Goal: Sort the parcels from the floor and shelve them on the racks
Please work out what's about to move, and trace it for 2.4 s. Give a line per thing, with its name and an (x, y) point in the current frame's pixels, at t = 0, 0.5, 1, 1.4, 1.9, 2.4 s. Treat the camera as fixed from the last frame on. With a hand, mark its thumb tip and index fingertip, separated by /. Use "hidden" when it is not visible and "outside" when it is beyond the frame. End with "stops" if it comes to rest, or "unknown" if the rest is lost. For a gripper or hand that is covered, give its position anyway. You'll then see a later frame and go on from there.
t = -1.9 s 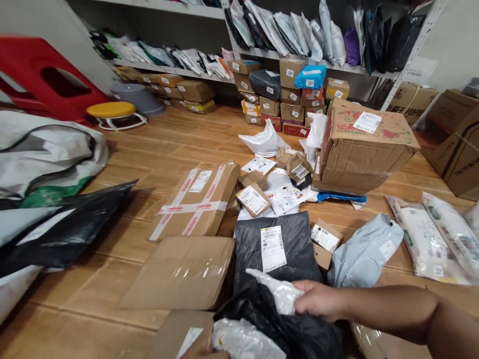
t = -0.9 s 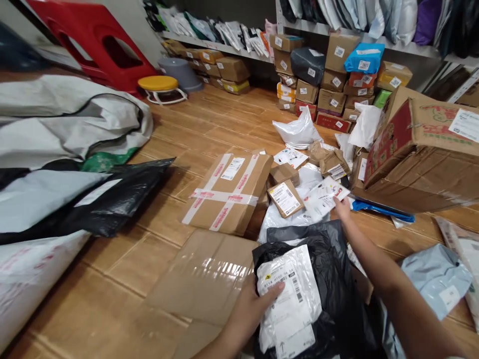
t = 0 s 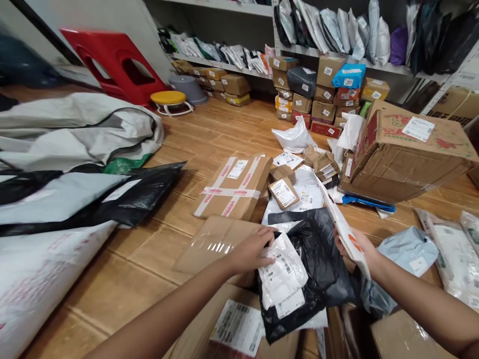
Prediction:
bunch of black and white mailer bags: (292, 279) (286, 288) (282, 293) (281, 292) (276, 301) (283, 293)
white envelope with orange logo: (343, 228) (321, 243) (322, 244) (322, 247) (318, 251) (290, 232)
left hand: (269, 263)/(270, 251) (263, 276)/(275, 252) (256, 281)/(267, 280) (268, 287)/(276, 289) (257, 312)/(269, 297) (271, 281)/(280, 262)
right hand: (331, 225)/(328, 228) (316, 238)/(308, 240) (322, 235)/(312, 239) (321, 235)/(310, 238) (318, 240)/(309, 241) (291, 254)/(293, 249)

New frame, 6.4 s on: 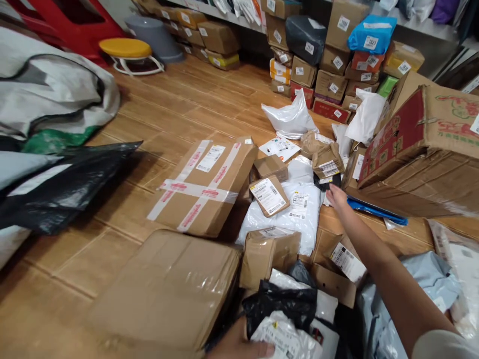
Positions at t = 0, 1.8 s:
bunch of black and white mailer bags: (284, 324) outside
left hand: (273, 352)/(280, 326) outside/(283, 338)
right hand: (331, 182)/(330, 185) (316, 335)/(317, 301)

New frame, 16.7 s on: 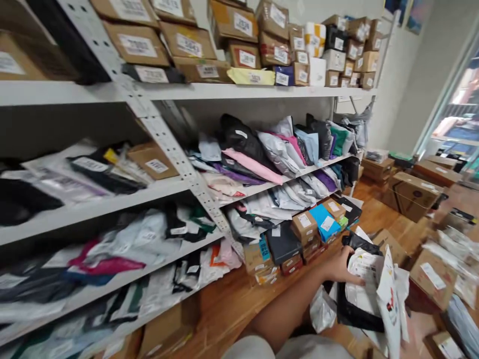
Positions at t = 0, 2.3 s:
bunch of black and white mailer bags: (370, 289) (199, 341)
left hand: (365, 287)/(358, 254) (181, 339)/(213, 305)

